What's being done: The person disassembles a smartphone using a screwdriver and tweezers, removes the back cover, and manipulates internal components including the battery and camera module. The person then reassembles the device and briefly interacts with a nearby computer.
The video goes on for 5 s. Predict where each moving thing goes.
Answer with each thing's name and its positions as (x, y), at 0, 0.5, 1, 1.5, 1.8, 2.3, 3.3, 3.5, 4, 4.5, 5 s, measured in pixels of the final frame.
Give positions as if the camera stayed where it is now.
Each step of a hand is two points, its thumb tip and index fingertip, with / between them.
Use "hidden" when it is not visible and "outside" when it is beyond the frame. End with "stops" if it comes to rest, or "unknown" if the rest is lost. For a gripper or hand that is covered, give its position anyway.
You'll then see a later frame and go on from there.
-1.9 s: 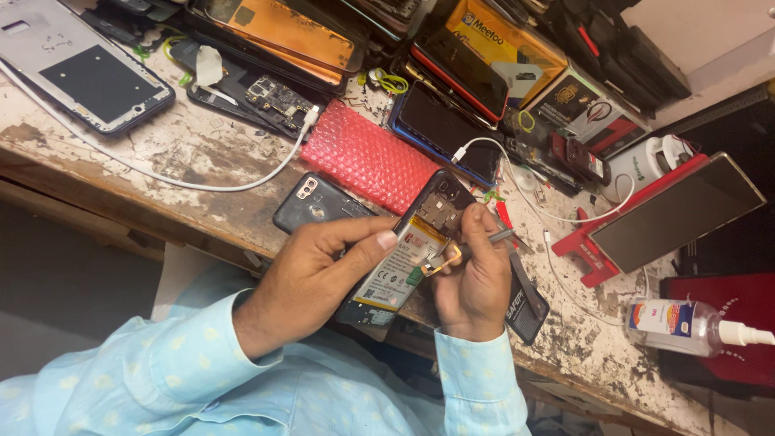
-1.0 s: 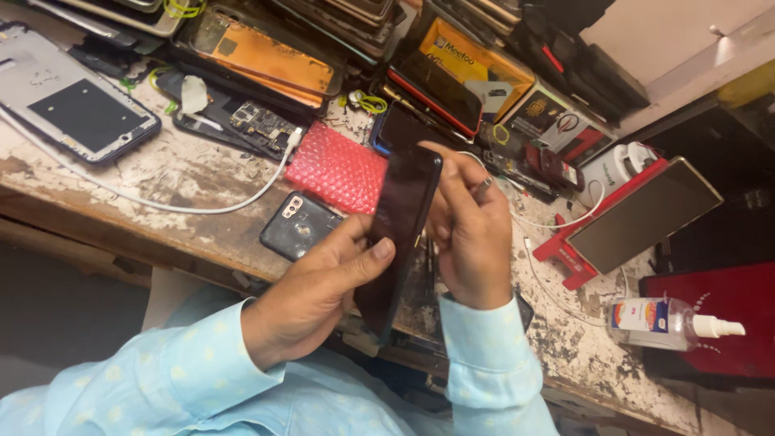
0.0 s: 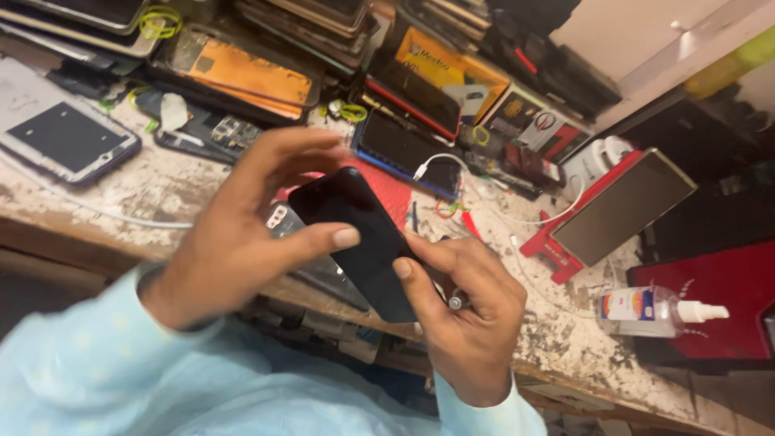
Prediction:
black smartphone with exposed battery: (363, 245) (372, 268) (372, 271) (370, 265) (368, 264) (363, 266) (360, 272) (364, 267) (366, 268) (363, 273) (360, 273)
silver precision screwdriver: (453, 298) (452, 317) (458, 306) (449, 300) (444, 301) (429, 307) (442, 303) (444, 306) (443, 321) (441, 314) (438, 306)
left hand: (342, 236)/(333, 147) (361, 259)/(365, 238) (362, 266)/(364, 244) (362, 262)/(366, 238) (360, 254)/(363, 234) (357, 255)/(359, 237) (354, 266)/(354, 241) (355, 273)/(353, 243) (354, 277)/(355, 249) (358, 272)/(360, 242) (359, 265)/(348, 221)
right hand: (399, 263)/(411, 235) (396, 279)/(410, 254) (395, 281)/(408, 258) (394, 273)/(408, 235) (395, 269)/(397, 247) (391, 270)/(384, 247) (383, 279)/(393, 263) (382, 279)/(401, 269) (384, 283)/(401, 268) (388, 278)/(401, 264) (390, 272)/(395, 253)

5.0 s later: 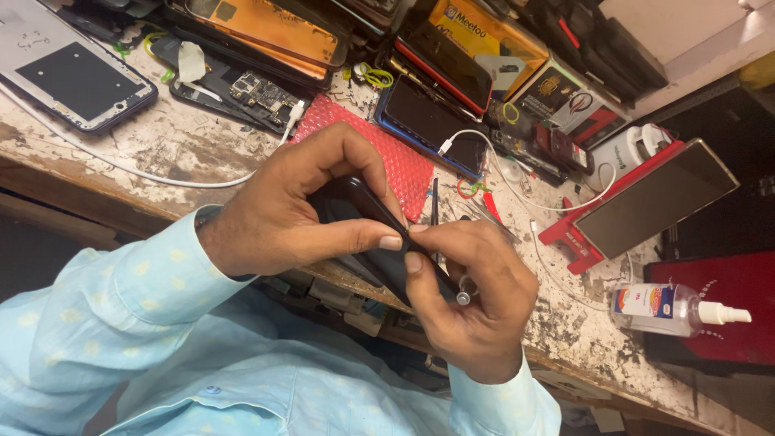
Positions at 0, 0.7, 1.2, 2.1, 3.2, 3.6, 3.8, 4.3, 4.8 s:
black smartphone with exposed battery: (385, 252) (388, 249) (379, 250) (386, 252) (374, 191) (377, 247) (377, 253) (378, 262) (374, 265)
silver precision screwdriver: (465, 293) (462, 291) (451, 292) (451, 298) (435, 299) (445, 300) (446, 305) (462, 296) (457, 286)
left hand: (385, 244)/(376, 196) (390, 238)/(384, 194) (384, 239)/(375, 193) (386, 245)/(382, 198) (371, 203)/(372, 133) (363, 227)/(396, 182) (365, 252)/(399, 195) (383, 262)/(407, 201) (378, 256)/(405, 211)
right hand: (416, 253)/(424, 234) (415, 250)/(428, 236) (409, 248)/(416, 231) (413, 251)/(421, 236) (394, 248)/(429, 217) (397, 256)/(412, 228) (399, 259)/(416, 231) (407, 256)/(420, 240) (400, 254)/(411, 244)

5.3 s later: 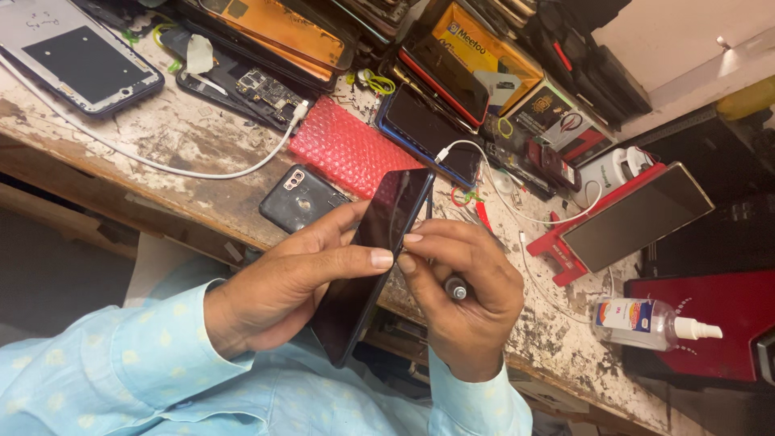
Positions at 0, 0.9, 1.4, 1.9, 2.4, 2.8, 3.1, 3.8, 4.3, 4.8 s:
black smartphone with exposed battery: (372, 265) (377, 271) (379, 249) (382, 239) (380, 232) (374, 230) (370, 231) (346, 231) (355, 250) (349, 254)
silver precision screwdriver: (457, 288) (460, 291) (475, 282) (469, 271) (467, 267) (462, 265) (455, 265) (472, 270) (432, 259) (433, 253)
left hand: (380, 258)/(405, 210) (383, 256)/(407, 224) (392, 263)/(403, 190) (396, 272)/(390, 165) (392, 266)/(389, 159) (384, 260)/(387, 158) (372, 249)/(390, 167) (328, 206)/(388, 218) (354, 259)/(372, 236) (352, 259)/(368, 241)
right hand: (401, 256)/(413, 245) (405, 255)/(420, 247) (432, 255)/(426, 246) (424, 255)/(427, 260) (425, 252)/(424, 262) (419, 251)/(418, 259) (412, 252)/(407, 242) (439, 253)/(439, 240) (381, 261)/(404, 217) (395, 232)/(403, 217)

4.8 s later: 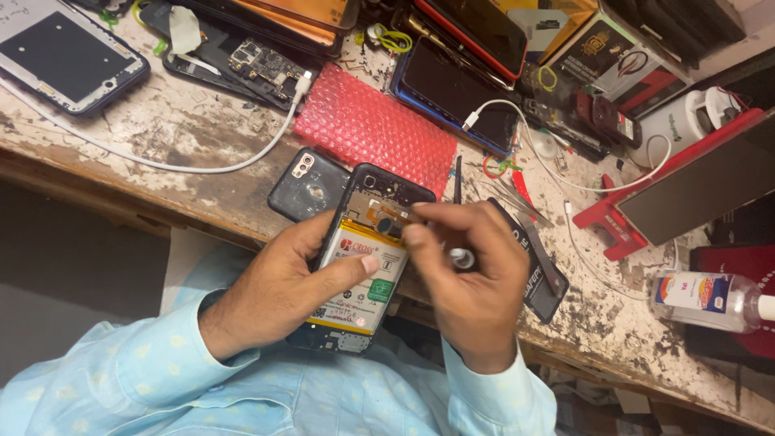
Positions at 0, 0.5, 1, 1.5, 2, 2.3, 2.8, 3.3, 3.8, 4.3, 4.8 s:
black smartphone with exposed battery: (363, 259) (292, 191) (305, 171) (310, 183) (308, 188) (309, 189) (308, 191) (310, 196) (312, 199) (307, 203) (307, 207)
silver precision screwdriver: (460, 258) (507, 226) (428, 232) (434, 196) (402, 189) (399, 193) (391, 204) (417, 199) (404, 195) (390, 186) (392, 189)
left hand: (366, 267)/(385, 242) (295, 186)/(296, 118) (305, 173)/(271, 66) (325, 181)/(339, 163) (319, 181)/(334, 171) (319, 182)/(329, 179) (317, 186)/(328, 181) (316, 197)/(337, 154) (318, 200)/(339, 156) (313, 205)/(337, 162) (311, 210)/(333, 168)
right hand: (414, 234)/(423, 216) (546, 194)/(515, 193) (418, 238)/(448, 209) (435, 204)/(471, 173) (405, 196)/(435, 163) (402, 200)/(433, 169) (388, 221)/(419, 191) (414, 213)/(435, 184) (402, 207)/(415, 182) (392, 214)/(402, 172) (401, 210)/(439, 213)

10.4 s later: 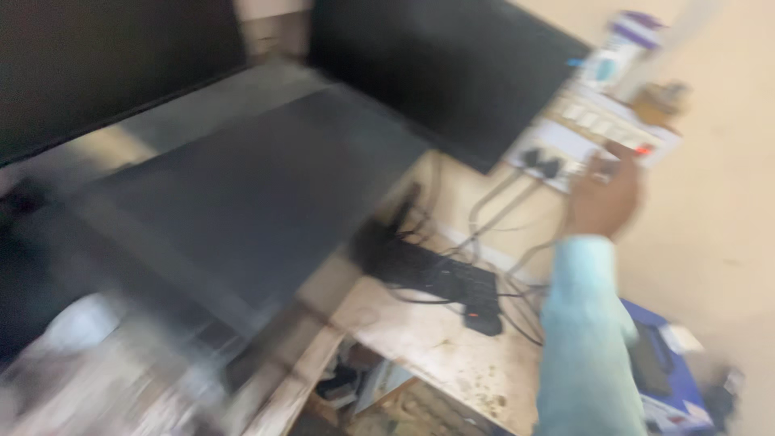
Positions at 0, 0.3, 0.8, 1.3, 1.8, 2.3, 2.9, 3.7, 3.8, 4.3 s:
right hand: (598, 158)/(618, 142) (361, 328)/(357, 316) outside outside outside outside outside outside outside outside

